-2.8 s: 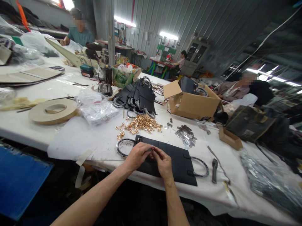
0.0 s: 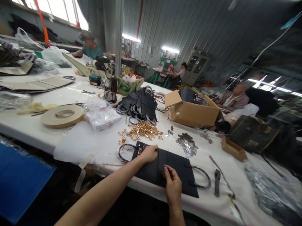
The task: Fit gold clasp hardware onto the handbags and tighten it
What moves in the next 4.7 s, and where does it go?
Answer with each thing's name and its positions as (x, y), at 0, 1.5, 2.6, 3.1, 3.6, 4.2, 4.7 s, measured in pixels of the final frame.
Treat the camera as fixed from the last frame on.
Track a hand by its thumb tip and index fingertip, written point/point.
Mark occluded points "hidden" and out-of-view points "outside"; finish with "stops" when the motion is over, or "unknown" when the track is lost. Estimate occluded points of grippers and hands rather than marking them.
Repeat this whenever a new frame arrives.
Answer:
black handbag panel with handles and striped lining: (165, 168) (161, 172) (161, 171) (162, 172) (166, 170) (196, 184) outside
small gold clasp piece: (165, 166) (137, 167) hidden hidden hidden (178, 186) hidden
left hand: (156, 155)/(161, 151) (129, 161)/(128, 167) (137, 172)/(131, 170) (136, 175)/(132, 167) (139, 174)/(133, 166) (155, 180)/(150, 166) outside/(177, 192)
right hand: (165, 167)/(165, 165) (141, 168)/(138, 166) (137, 168)/(134, 165) (138, 168)/(135, 166) (139, 167)/(135, 165) (175, 191)/(177, 185) outside/(280, 208)

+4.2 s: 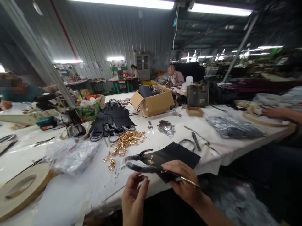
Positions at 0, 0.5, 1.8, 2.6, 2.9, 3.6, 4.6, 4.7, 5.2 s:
black handbag panel with handles and striped lining: (171, 159) (218, 198) (159, 190) (154, 180) (152, 181) (149, 187) (154, 174) (154, 175) (159, 188)
left hand: (147, 179)/(141, 171) (159, 220)/(162, 175) (149, 169)/(145, 163) (146, 165)/(145, 166) (146, 164)/(145, 166) (148, 169)/(145, 162) (146, 166)/(145, 164) stops
right hand: (164, 175)/(162, 170) (216, 157)/(201, 142) (154, 155)/(155, 155) (153, 154)/(153, 152) (151, 155)/(151, 154) (127, 153)/(124, 150) (152, 130)/(150, 129) (152, 131)/(150, 129) (149, 131)/(150, 131)

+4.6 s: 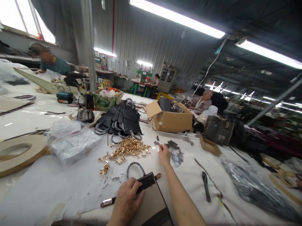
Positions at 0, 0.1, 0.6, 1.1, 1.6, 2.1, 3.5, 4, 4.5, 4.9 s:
black handbag panel with handles and striped lining: (149, 207) (148, 209) outside outside outside outside outside (154, 215) outside outside
small silver backing plate: hidden hidden hidden (158, 171) (155, 179) (152, 181) stops
left hand: (142, 191)/(142, 187) (142, 191)/(142, 186) (144, 193)/(140, 185) (148, 192)/(148, 184) (154, 187)/(150, 185) (155, 189)/(150, 184) (154, 187)/(150, 183) (153, 187)/(151, 183) (148, 197)/(150, 184) (143, 199)/(142, 189)
right hand: (160, 148)/(158, 145) (159, 148)/(157, 145) (156, 147)/(156, 148) (158, 168)/(157, 166) (157, 178)/(156, 176) (155, 180)/(154, 178) (167, 164)/(165, 163) (170, 153)/(170, 151) (170, 161)/(167, 161) (169, 176)/(164, 171)

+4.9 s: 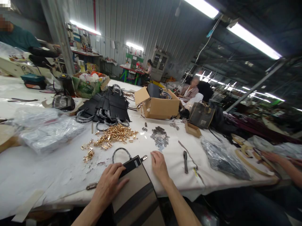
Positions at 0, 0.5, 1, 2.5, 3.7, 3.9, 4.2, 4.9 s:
black handbag panel with handles and striped lining: (136, 201) (137, 205) (136, 201) (137, 205) (135, 211) stops
small silver backing plate: hidden hidden hidden (143, 150) (125, 167) stops
right hand: (154, 157)/(150, 153) (168, 156)/(168, 152) (162, 143)/(160, 140) (145, 153)/(144, 150) (126, 170)/(125, 171) stops

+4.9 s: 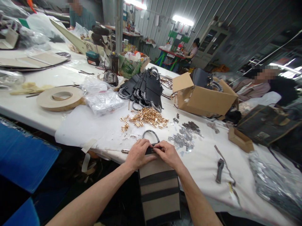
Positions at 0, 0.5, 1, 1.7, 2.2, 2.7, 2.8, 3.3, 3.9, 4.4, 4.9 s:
black handbag panel with handles and striped lining: (159, 185) (159, 186) (159, 185) (162, 181) (161, 179) (159, 185) (159, 185) (156, 186) (155, 186) (155, 185) (158, 185)
small silver backing plate: hidden hidden hidden hidden (172, 135) (177, 132) (174, 133) (146, 152) (144, 153) stops
left hand: (157, 157)/(153, 148) (155, 156)/(154, 151) (155, 156)/(154, 151) (154, 152)/(156, 151) (153, 155)/(154, 149) (145, 158)/(145, 151) (145, 157)/(145, 152) (145, 155)/(144, 153) (145, 158)/(143, 151) (144, 158)/(143, 150) (144, 157)/(143, 148)
right hand: (155, 149)/(154, 149) (157, 149)/(154, 149) (157, 150)/(155, 149) (157, 150)/(157, 148) (173, 134)/(173, 133) (176, 132)/(176, 130) (173, 134)/(174, 132) (148, 151)/(147, 152) (146, 152)/(144, 153) (144, 150)/(143, 150) (161, 151)/(161, 143)

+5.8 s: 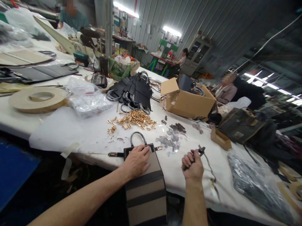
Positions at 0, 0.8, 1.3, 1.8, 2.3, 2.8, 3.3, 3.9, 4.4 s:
dark flat metal hand tool: (193, 159) (166, 154) (163, 150) (159, 145) (156, 140) (164, 147) (156, 147) (164, 156) (155, 156)
left hand: (151, 164)/(153, 153) (151, 164)/(152, 153) (150, 166)/(151, 153) (151, 158)/(150, 148) (151, 160)/(149, 148) (151, 160)/(150, 149) (149, 159)/(149, 150) (140, 160)/(142, 150) (140, 155)/(142, 151)
right hand: (196, 151)/(191, 154) (172, 146)/(169, 155) (164, 140)/(163, 150) (159, 136)/(160, 145) (153, 129)/(156, 138) (160, 137)/(160, 147) (153, 139)/(155, 148) (168, 145)/(167, 156) (159, 147)/(157, 157)

